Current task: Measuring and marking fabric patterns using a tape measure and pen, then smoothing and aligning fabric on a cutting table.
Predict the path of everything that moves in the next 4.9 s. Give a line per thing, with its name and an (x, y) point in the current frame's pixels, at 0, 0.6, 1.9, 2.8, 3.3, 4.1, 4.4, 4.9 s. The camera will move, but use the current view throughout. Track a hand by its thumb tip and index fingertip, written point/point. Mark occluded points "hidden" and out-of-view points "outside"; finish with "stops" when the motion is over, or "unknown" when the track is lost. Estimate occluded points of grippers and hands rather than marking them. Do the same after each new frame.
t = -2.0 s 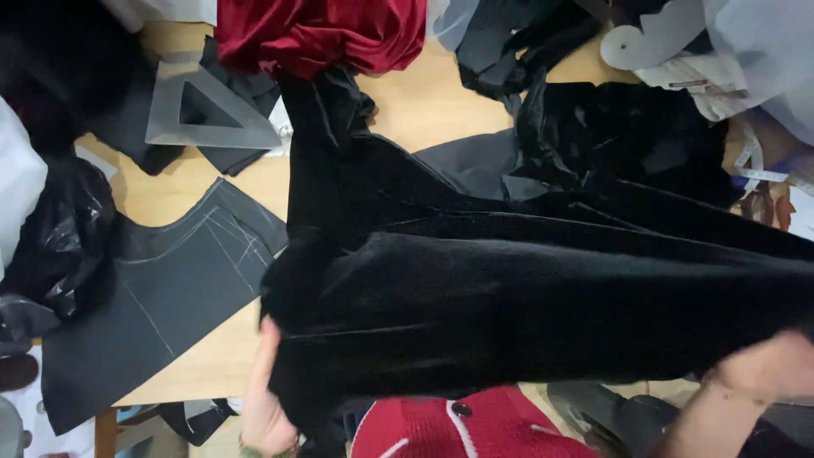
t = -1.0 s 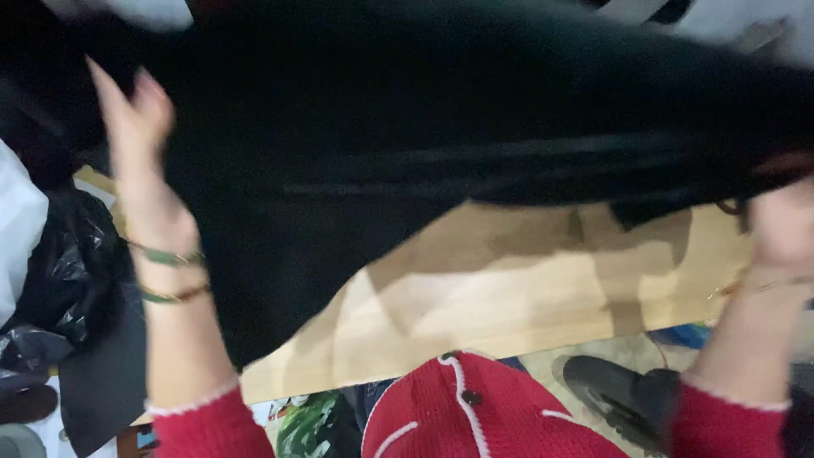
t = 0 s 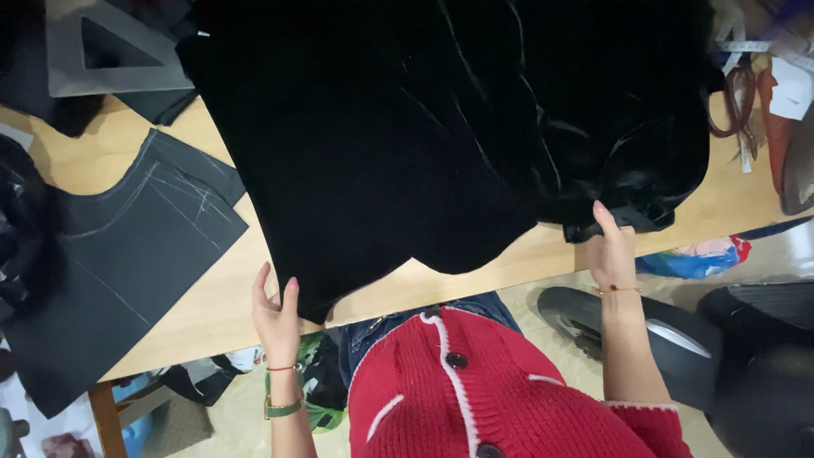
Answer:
large black velvet fabric: (445, 134) (448, 136) (452, 130) (424, 105) (427, 94) (421, 116) (429, 106) (422, 128)
left hand: (289, 286)/(263, 269) (272, 287)/(258, 273) (273, 291)/(267, 275) (402, 235)/(407, 203) (295, 168)/(279, 132) (253, 253)/(253, 236) (335, 256)/(322, 219) (429, 276)/(429, 257)
right hand: (593, 198)/(605, 208) (648, 206)/(627, 198) (638, 204)/(621, 198) (428, 262)/(419, 241) (530, 215)/(530, 191) (503, 237)/(507, 218) (545, 213)/(551, 216) (546, 261)/(538, 240)

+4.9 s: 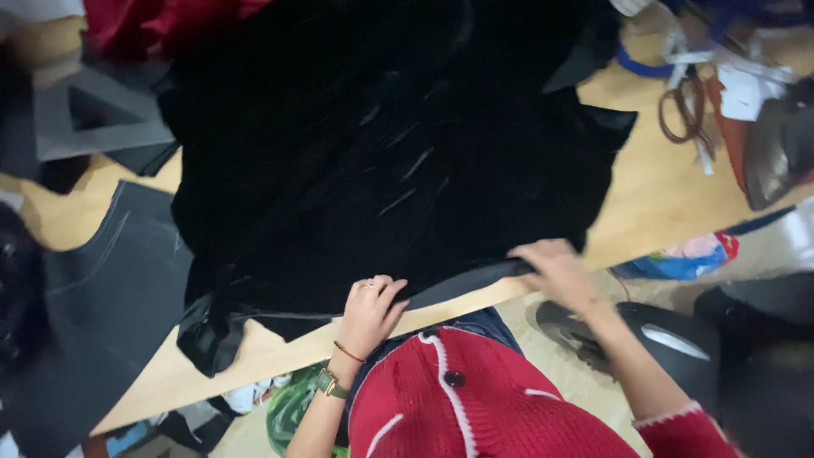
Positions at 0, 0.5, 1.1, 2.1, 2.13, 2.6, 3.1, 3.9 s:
large black velvet fabric: (388, 159) (397, 152) (386, 140) (386, 143) (389, 142) (388, 135) (382, 135) (394, 99)
dark grey chalk-marked fabric piece: (95, 305) (95, 305) (65, 332) (58, 274) stops
left hand: (406, 301)/(405, 282) (230, 292)/(212, 271) (157, 238)/(126, 221) (333, 237)/(321, 204) (333, 240)/(320, 207) (248, 235)/(228, 205) (249, 278)/(251, 276) (202, 203)/(225, 222)
right hand: (522, 276)/(512, 256) (514, 233)/(533, 196) (362, 247)/(356, 217) (280, 310)/(264, 280) (294, 312)/(278, 284) (573, 215)/(598, 197) (580, 190)/(557, 181) (614, 89)/(601, 145)

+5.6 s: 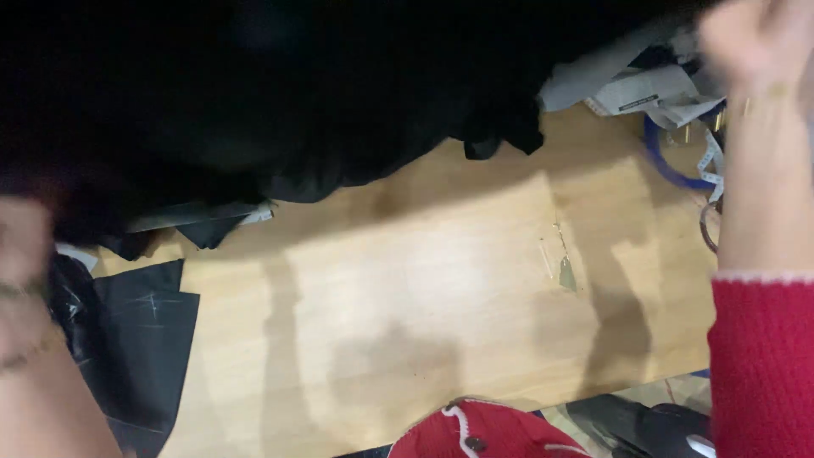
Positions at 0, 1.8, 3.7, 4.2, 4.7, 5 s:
large black velvet fabric: (343, 83) (389, 270) (387, 235) (387, 235) (366, 231) (363, 236)
tailor's scissors with red-brown handles: hidden hidden (744, 230) (777, 323) (645, 413) (470, 414)
left hand: (9, 214)/(37, 167) outside unknown
right hand: (754, 18)/(709, 9) (709, 251)/(717, 238) (748, 269)/(771, 273) (767, 378)/(789, 394) (654, 447)/(614, 380) (506, 444)/(473, 430)

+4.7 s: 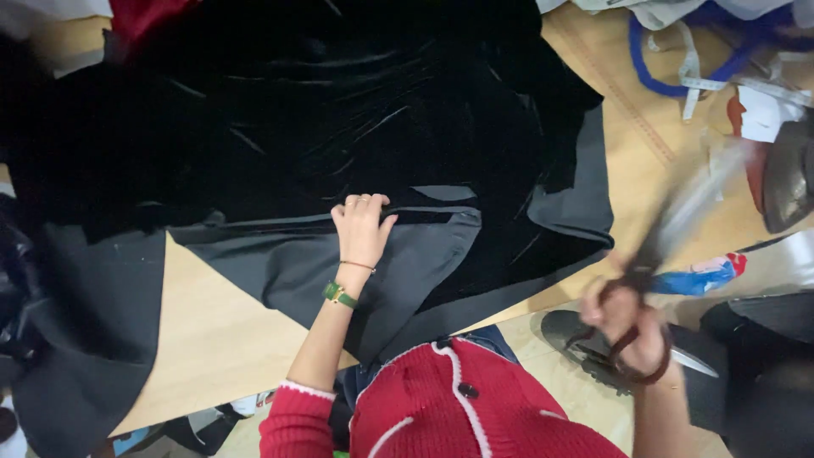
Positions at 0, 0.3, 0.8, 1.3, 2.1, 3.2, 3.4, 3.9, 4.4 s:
large black velvet fabric: (350, 146) (347, 152) (342, 159) (363, 133) (363, 133) (363, 133) (359, 135) (350, 158) (353, 177)
tailor's scissors with red-brown handles: (642, 267) (473, 297) (428, 296) (436, 288) (384, 312) (653, 191) (656, 144) (645, 111) (636, 119)
narrow black fabric scrap: hidden hidden hidden (248, 282) (220, 439) hidden hidden hidden hidden
left hand: (392, 215)/(386, 205) (385, 229)/(382, 231) (381, 261)/(381, 262) (261, 307)/(235, 304) (218, 443)/(211, 455) (438, 243)/(427, 209) (427, 242)/(417, 212) (219, 314)/(205, 306) (168, 436)/(182, 384)
right hand: (644, 306)/(606, 257) (504, 324)/(470, 323) (438, 303)/(412, 292) (449, 305)/(426, 286) (404, 335)/(384, 312) (640, 218)/(659, 180) (634, 168)/(658, 136) (649, 141)/(660, 110) (570, 240)/(581, 214)

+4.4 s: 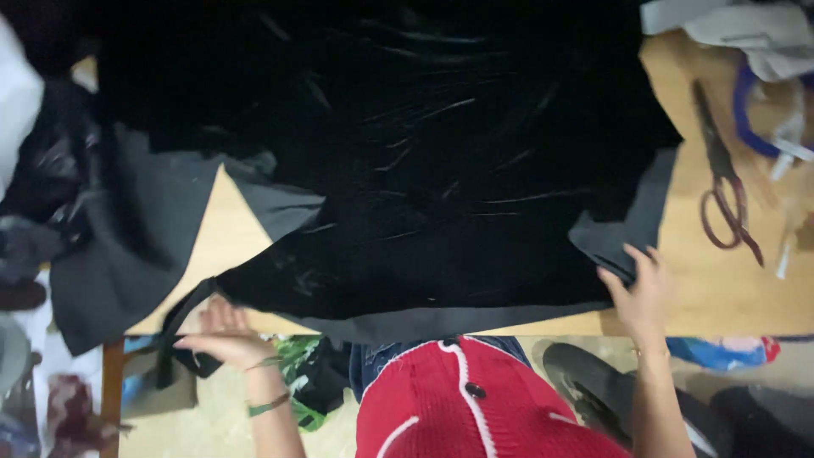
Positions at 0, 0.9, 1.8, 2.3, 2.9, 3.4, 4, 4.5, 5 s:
large black velvet fabric: (407, 153) (420, 145) (400, 58) (406, 92) (434, 129) (421, 167) (415, 158) (399, 115) (403, 122)
left hand: (181, 344)/(201, 302) (263, 266)/(259, 271) outside (35, 209)/(13, 188) (163, 270)/(164, 258) (120, 325)/(106, 310) (94, 288)/(102, 289) (276, 183)/(255, 161) (326, 211)/(299, 179)
right hand: (608, 272)/(627, 249) (712, 302)/(706, 302) unknown

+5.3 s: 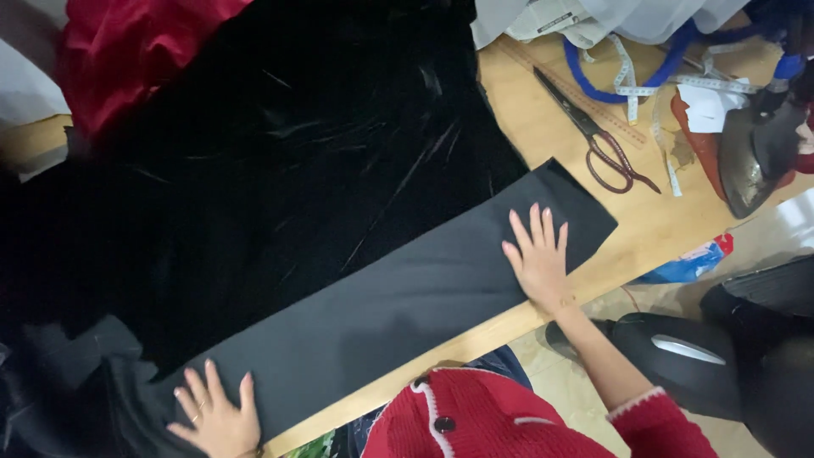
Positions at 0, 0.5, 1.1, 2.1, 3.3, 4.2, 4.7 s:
large black velvet fabric: (305, 216) (309, 219) (316, 202) (344, 170) (329, 204) (335, 208) (332, 201)
left hand: (248, 379)/(206, 365) (304, 323)/(276, 301) (292, 274)/(270, 253) (281, 251)/(254, 227) (237, 340)/(237, 331) (218, 337)/(214, 337) (232, 333)/(226, 331)
right hand: (505, 244)/(512, 213) (561, 188)/(576, 169) (500, 157)/(507, 151) (568, 162)/(575, 151) (574, 227)/(556, 202) (602, 180)/(600, 182) (566, 177)/(569, 167)

